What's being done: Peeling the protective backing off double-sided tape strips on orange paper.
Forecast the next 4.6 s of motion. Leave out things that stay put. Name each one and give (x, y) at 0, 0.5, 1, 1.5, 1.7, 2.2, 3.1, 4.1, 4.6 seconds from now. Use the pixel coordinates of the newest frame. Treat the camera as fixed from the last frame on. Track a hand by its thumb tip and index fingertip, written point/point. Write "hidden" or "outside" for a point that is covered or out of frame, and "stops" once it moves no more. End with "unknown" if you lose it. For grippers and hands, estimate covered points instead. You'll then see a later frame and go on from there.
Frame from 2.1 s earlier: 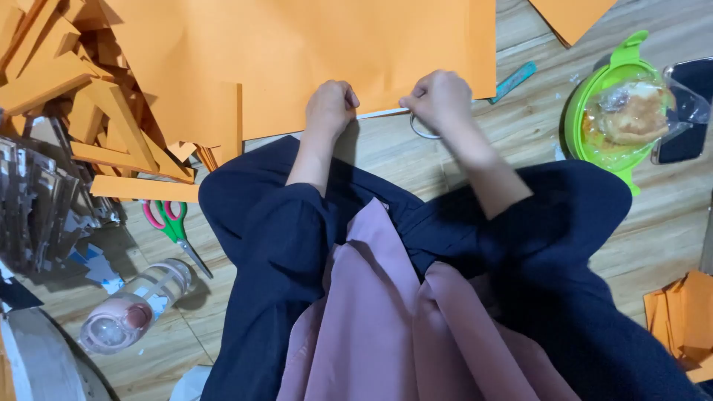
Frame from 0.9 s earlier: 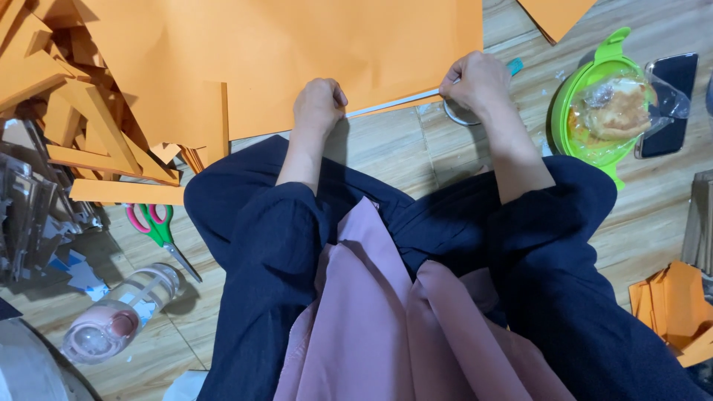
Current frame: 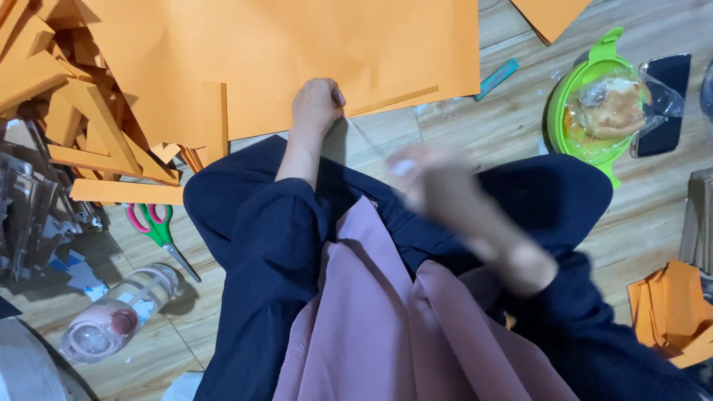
thin white tape roll: (421, 156) (373, 203) (454, 159) (438, 162) (437, 162) (440, 155) (441, 147) (511, 133) (479, 136)
left hand: (339, 117)/(340, 106) (333, 113)/(342, 105) (339, 118)/(341, 107) (340, 117)/(343, 106) (341, 118)/(342, 106) (341, 119)/(340, 107) (385, 109)/(385, 107) (370, 93)/(378, 105) (379, 91)/(380, 115)
right hand: (396, 177)/(398, 169) (340, 209)/(352, 228) (468, 131)/(470, 135) (403, 101)/(396, 112) (399, 110)/(398, 122) (398, 115)/(398, 112) (393, 110)/(394, 108) (475, 78)/(481, 67) (403, 113)/(403, 95)

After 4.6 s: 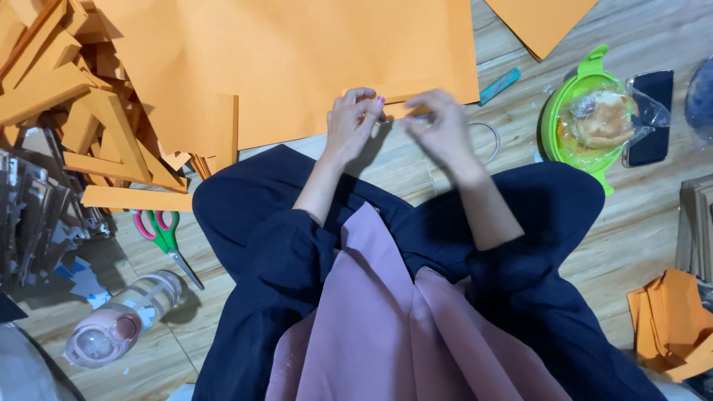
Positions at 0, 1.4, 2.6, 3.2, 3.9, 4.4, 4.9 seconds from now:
left hand: (383, 101)/(383, 124) (351, 114)/(353, 109) stops
right hand: (405, 123)/(405, 106) (399, 101)/(402, 100) stops

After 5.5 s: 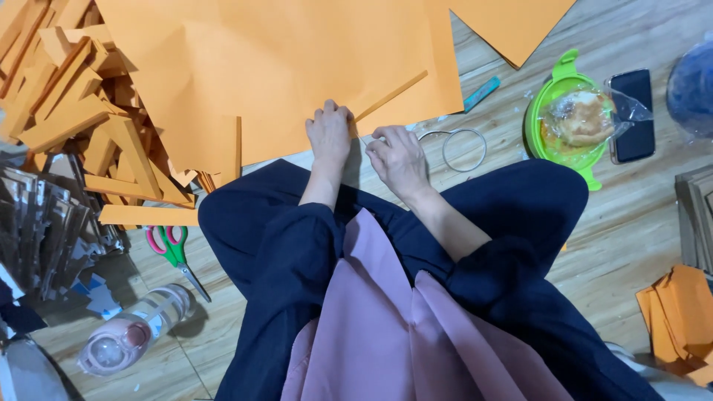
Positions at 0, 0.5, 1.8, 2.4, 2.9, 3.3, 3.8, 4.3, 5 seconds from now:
folded orange paper strip: (387, 98) (386, 95) (390, 95) (387, 99) (382, 95) (378, 108) (366, 110) (380, 169) (373, 138)
white tape strip: (365, 141) (361, 143) (555, 174) (557, 194) (559, 196) (567, 197) stops
left hand: (349, 126)/(348, 122) (351, 120)/(349, 120) (369, 150)/(368, 137) (360, 148)/(360, 131) (345, 121)/(345, 113) (342, 125)/(340, 127) (353, 120)/(328, 94) (355, 141)/(346, 122) (361, 156)/(359, 156)
right hand: (372, 152)/(372, 151) (369, 158)/(372, 159) (603, 182)/(600, 191) (590, 204)/(591, 217) (594, 207)/(586, 221) (411, 132)/(404, 136) (366, 114)/(368, 114) (379, 142)/(383, 137) (382, 143)/(382, 140)

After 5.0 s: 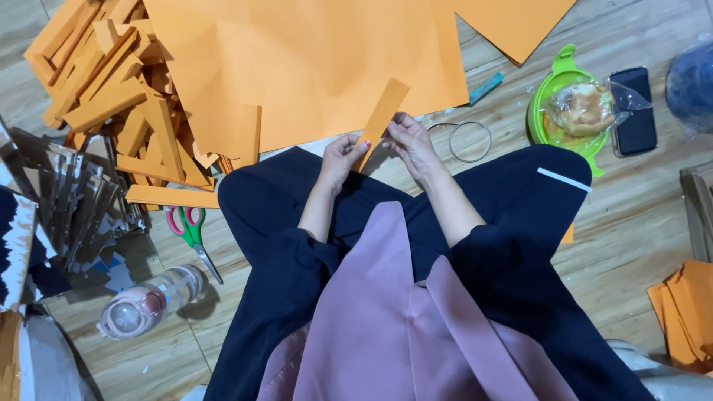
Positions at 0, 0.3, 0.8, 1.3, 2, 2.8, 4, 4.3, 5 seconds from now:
folded orange paper strip: (380, 123) (375, 108) (378, 102) (378, 105) (372, 113) stops
left hand: (369, 142)/(366, 143) (352, 130)/(348, 119) (351, 117)/(349, 117) (352, 121)/(349, 121) (349, 117)/(350, 119) (350, 118)/(349, 118) (380, 147)/(367, 113) (383, 145)/(365, 112) (390, 152)/(371, 113)
right hand: (388, 125)/(388, 123) (382, 112)/(384, 109) (371, 107)/(375, 112) (369, 115)/(374, 116) (379, 112)/(377, 114) (383, 111)/(377, 113) (376, 112)/(376, 112) stops

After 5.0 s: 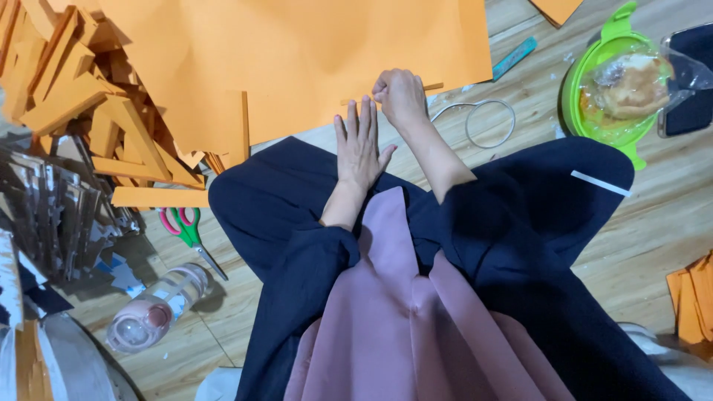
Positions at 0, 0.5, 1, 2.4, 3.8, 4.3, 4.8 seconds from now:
folded orange paper strip: (375, 96) (385, 101) (390, 102) (390, 93) (386, 97) stops
left hand: (395, 145)/(372, 102) (402, 150)/(379, 103) (409, 151)/(384, 103) (403, 120)/(387, 87) (397, 124)/(383, 92) (390, 124)/(377, 92) (388, 124)/(374, 92)
right hand: (377, 95)/(377, 96) (390, 99)/(397, 99) (392, 94)/(398, 100) (400, 90)/(397, 89) (398, 87)/(399, 89) (391, 92)/(392, 88) (392, 95)/(392, 90)

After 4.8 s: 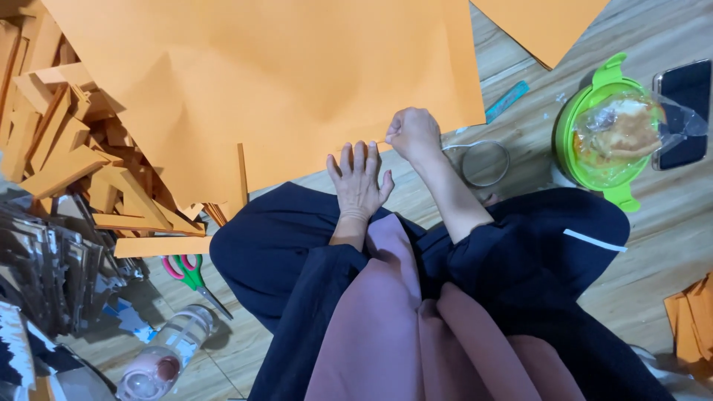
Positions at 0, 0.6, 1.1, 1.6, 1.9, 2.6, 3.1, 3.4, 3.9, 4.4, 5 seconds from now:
folded orange paper strip: (383, 144) (384, 147) (393, 143) stops
left hand: (387, 171)/(373, 142) (387, 173)/(378, 144) (389, 173)/(380, 143) (389, 173)/(385, 142) (390, 173)/(385, 143) (391, 173)/(396, 143) (392, 174)/(396, 144) (394, 176)/(395, 142) (400, 175)/(408, 139) stops
right hand: (390, 139)/(390, 133) (391, 142)/(391, 136) (406, 136)/(408, 132) (405, 134)/(409, 133) (406, 134)/(410, 134) (427, 133)/(427, 134) (435, 137)/(428, 139) (430, 132)/(427, 135) (429, 131)/(431, 131) stops

